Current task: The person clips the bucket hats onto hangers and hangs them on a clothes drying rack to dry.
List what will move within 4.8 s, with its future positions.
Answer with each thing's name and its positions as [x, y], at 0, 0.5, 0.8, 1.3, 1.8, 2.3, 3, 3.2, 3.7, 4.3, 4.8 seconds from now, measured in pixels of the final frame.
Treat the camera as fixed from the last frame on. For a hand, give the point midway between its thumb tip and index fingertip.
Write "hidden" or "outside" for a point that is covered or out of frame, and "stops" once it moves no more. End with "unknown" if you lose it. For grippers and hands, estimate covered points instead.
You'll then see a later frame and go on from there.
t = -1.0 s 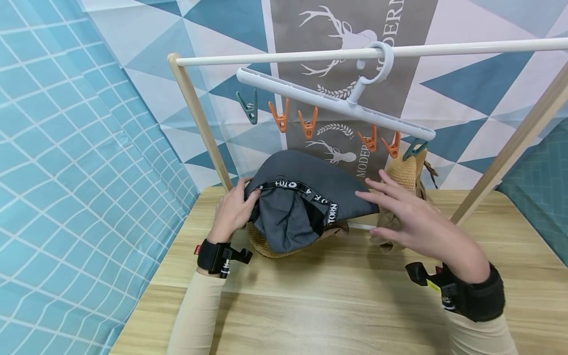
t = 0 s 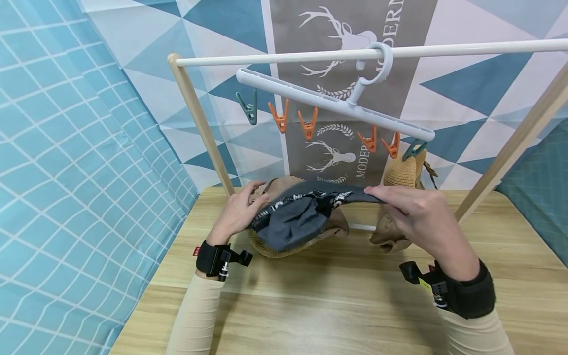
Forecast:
dark gray bucket hat: [306, 209] [311, 215] [315, 200] [320, 196] [316, 195] [315, 194] [319, 186] [313, 197] [305, 210] [284, 194] [286, 201]
left hand: [261, 188] [264, 183] [282, 194] [290, 195] [268, 184] [259, 181] [271, 183] [279, 185] [284, 203] [246, 191] [242, 188]
right hand: [373, 198] [378, 191] [380, 187] [372, 193] [367, 187] [363, 201] [371, 193] [360, 197] [348, 209] [350, 195] [349, 212]

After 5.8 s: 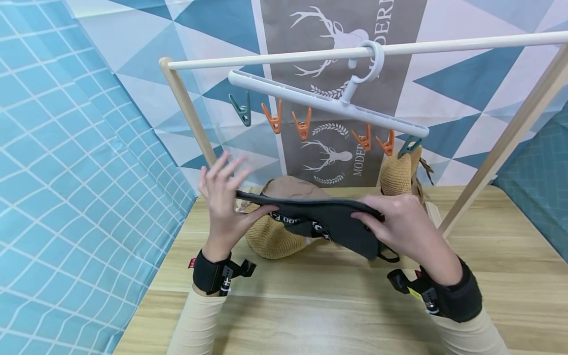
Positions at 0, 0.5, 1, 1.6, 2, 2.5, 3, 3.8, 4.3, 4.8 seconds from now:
dark gray bucket hat: [324, 220] [324, 216] [303, 184] [320, 185] [326, 198] [325, 200] [319, 202] [324, 216] [321, 213] [316, 211]
left hand: [261, 187] [261, 196] [232, 187] [246, 195] [230, 182] [262, 189] [273, 212] [254, 203] [246, 202] [244, 203]
right hand: [353, 218] [347, 212] [357, 200] [367, 194] [381, 190] [383, 187] [380, 186] [379, 198] [373, 197] [384, 219]

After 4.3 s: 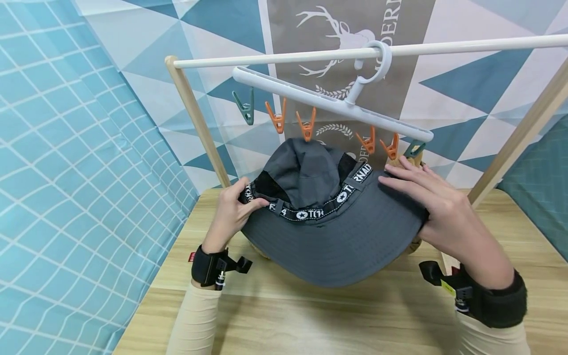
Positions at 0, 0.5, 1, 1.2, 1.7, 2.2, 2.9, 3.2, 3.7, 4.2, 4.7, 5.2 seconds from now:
dark gray bucket hat: [325, 214] [320, 212] [314, 209] [314, 212] [315, 207] [318, 212] [318, 212] [321, 209] [311, 211] [312, 209] [298, 195] [291, 190]
left hand: [250, 202] [247, 202] [246, 206] [245, 208] [242, 206] [242, 204] [251, 205] [263, 202] [267, 201] [254, 202] [238, 199] [238, 199]
right hand: [377, 199] [389, 221] [386, 198] [383, 199] [374, 200] [363, 206] [374, 219] [375, 217] [367, 217] [362, 216] [382, 191] [411, 161]

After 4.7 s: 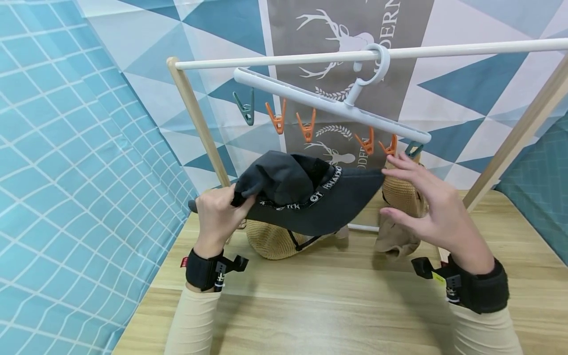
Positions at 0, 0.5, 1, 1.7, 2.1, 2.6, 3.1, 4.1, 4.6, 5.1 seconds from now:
tan straw-brim bucket hat: [400, 202] [400, 202] [400, 202] [399, 206] [398, 205] [401, 210] [404, 207] [411, 204] [411, 207] [414, 211]
left hand: [238, 199] [238, 199] [243, 198] [246, 201] stops
right hand: [380, 191] [409, 162] [425, 152] [427, 136] [421, 136] [425, 134] [442, 124] [453, 113] [454, 118] [456, 124]

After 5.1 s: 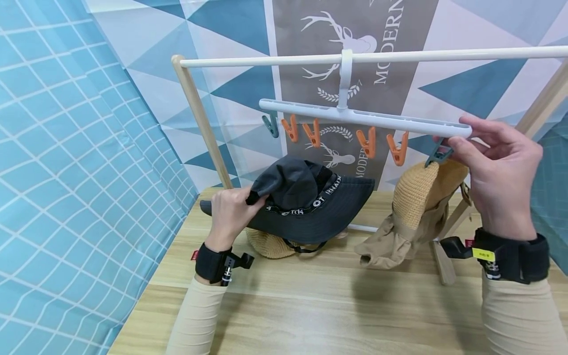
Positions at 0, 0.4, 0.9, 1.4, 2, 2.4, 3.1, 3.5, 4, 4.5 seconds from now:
dark gray bucket hat: [297, 202] [297, 203] [299, 204] [299, 203] [298, 201] [296, 201] [291, 198] stops
pale blue clip hanger: [344, 115] [343, 116] [342, 116] [340, 116] [339, 116] [334, 117] [327, 120] [326, 120] stops
tan straw-brim bucket hat: [414, 212] [411, 218] [408, 225] [396, 231] [380, 236] [365, 240] [352, 245] [350, 245] [344, 245] [341, 243]
right hand: [457, 127] [454, 134] [444, 144] [432, 155] [415, 163] [394, 169] [367, 175] [363, 178] [358, 185] [356, 189]

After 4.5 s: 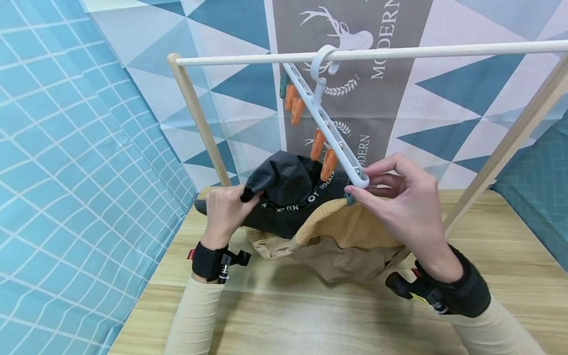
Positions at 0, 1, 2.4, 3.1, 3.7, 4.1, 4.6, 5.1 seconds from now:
pale blue clip hanger: [319, 115] [317, 107] stops
tan straw-brim bucket hat: [339, 239] [344, 232] [349, 226] stops
right hand: [354, 185] [359, 175] [391, 145] [384, 143] [366, 158] [358, 166] [359, 168] [360, 163]

